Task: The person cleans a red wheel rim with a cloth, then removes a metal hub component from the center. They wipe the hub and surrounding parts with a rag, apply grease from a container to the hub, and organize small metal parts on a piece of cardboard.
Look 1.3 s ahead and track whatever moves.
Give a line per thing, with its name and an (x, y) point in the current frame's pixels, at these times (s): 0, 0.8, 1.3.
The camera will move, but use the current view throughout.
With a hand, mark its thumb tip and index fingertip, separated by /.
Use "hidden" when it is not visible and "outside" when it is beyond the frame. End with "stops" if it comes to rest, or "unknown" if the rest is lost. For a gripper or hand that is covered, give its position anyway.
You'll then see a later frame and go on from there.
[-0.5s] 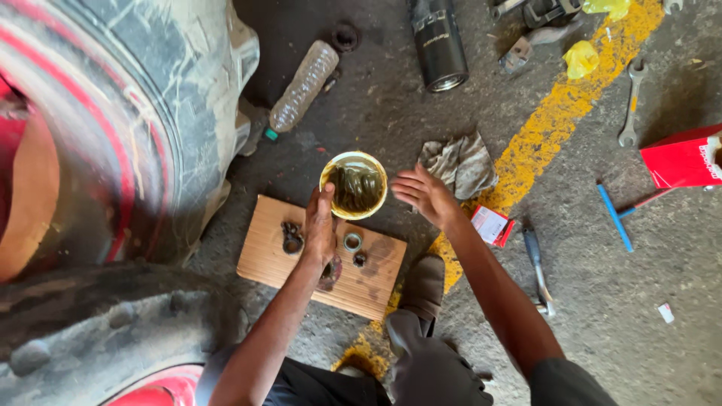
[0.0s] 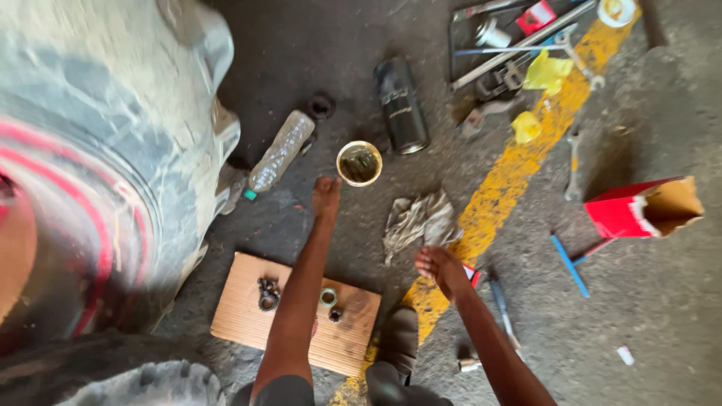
left hand: (344, 170)/(336, 177) outside unknown
right hand: (431, 249)/(423, 250) outside unknown

